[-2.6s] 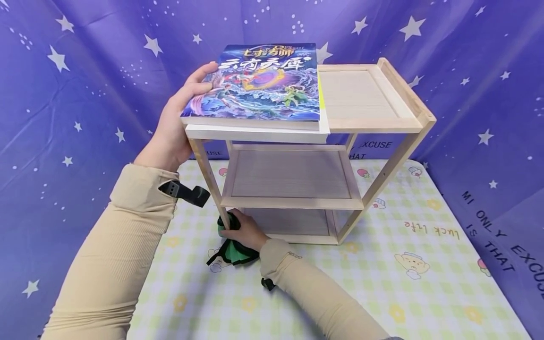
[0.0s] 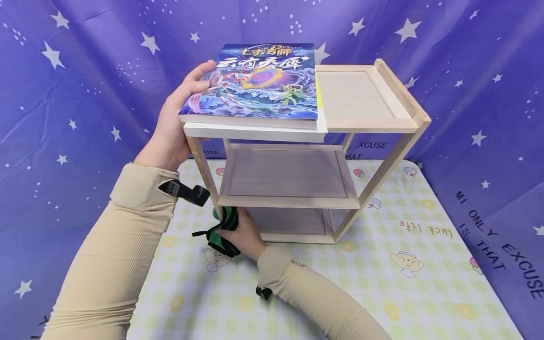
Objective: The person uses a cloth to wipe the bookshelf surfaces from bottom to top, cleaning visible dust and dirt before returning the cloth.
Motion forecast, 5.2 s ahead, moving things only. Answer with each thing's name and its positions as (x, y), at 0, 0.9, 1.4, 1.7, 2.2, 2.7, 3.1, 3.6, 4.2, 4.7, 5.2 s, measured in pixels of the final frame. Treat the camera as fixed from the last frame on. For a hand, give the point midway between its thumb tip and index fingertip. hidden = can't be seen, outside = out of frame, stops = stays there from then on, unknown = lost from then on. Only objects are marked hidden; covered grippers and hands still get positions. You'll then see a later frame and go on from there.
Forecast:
green cloth with black trim: (223, 233) (220, 229) (222, 231) (226, 236) (227, 238) (228, 239) (228, 235) (232, 234) (245, 242) (264, 225) (283, 197)
right hand: (229, 214) (226, 210) (228, 214) (231, 220) (232, 225) (234, 224) (234, 216) (239, 217) (248, 231) (269, 213) (289, 183)

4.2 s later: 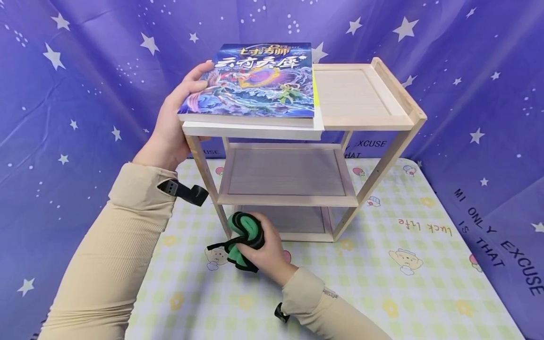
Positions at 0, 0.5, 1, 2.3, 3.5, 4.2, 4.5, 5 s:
green cloth with black trim: (245, 240) (263, 223) (282, 195) (257, 186) (252, 171) (250, 182) (250, 184) (248, 188)
right hand: (247, 230) (268, 211) (287, 182) (248, 179) (246, 163) (244, 186) (240, 194) (230, 195)

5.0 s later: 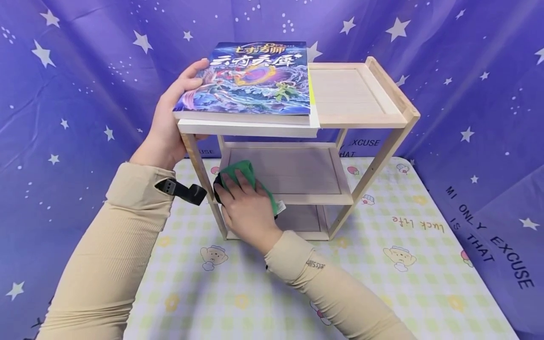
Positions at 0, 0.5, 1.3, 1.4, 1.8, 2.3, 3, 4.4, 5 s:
green cloth with black trim: (244, 187) (243, 185) (281, 184) (286, 183) (309, 183) (321, 184) (321, 179) (282, 170) (263, 170)
right hand: (225, 194) (237, 194) (279, 192) (284, 191) (308, 188) (318, 186) (318, 171) (276, 164) (254, 168)

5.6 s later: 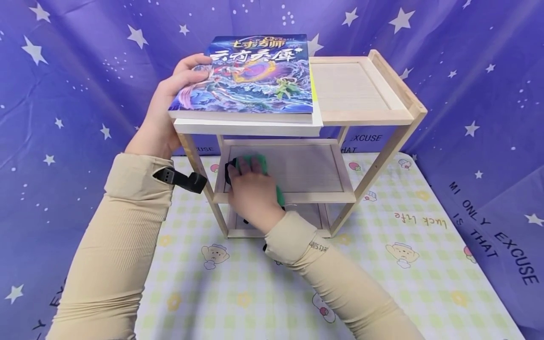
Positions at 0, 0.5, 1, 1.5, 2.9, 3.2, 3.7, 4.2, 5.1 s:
green cloth with black trim: (251, 178) (251, 181) (251, 181) (264, 180) (293, 180) (305, 181) (316, 181) (324, 189) (357, 210)
right hand: (238, 176) (238, 182) (240, 186) (258, 186) (290, 184) (302, 184) (314, 186) (327, 194) (368, 203)

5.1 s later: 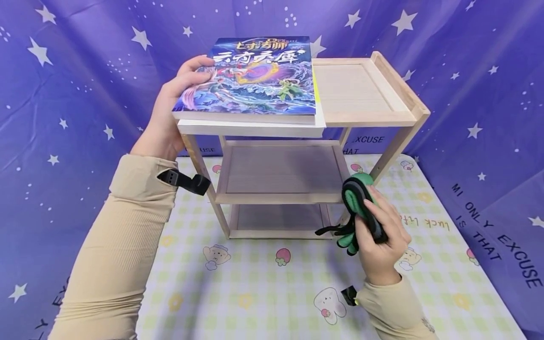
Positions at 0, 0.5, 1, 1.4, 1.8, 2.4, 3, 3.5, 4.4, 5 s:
green cloth with black trim: (360, 212) (408, 196) (411, 164) (412, 157) (402, 152) (395, 157) (388, 163) (379, 170) (367, 186) (364, 195)
right hand: (371, 204) (429, 192) (440, 147) (440, 133) (420, 120) (409, 125) (403, 136) (394, 148) (383, 171) (379, 181)

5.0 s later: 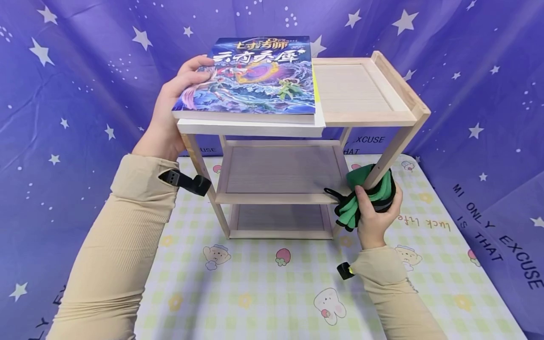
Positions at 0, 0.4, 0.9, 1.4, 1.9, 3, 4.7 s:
green cloth with black trim: (365, 195) (365, 198) (364, 194) (377, 176) (395, 155) (387, 166) (364, 192)
right hand: (380, 181) (381, 185) (378, 178) (393, 155) (413, 127) (391, 135) (373, 177)

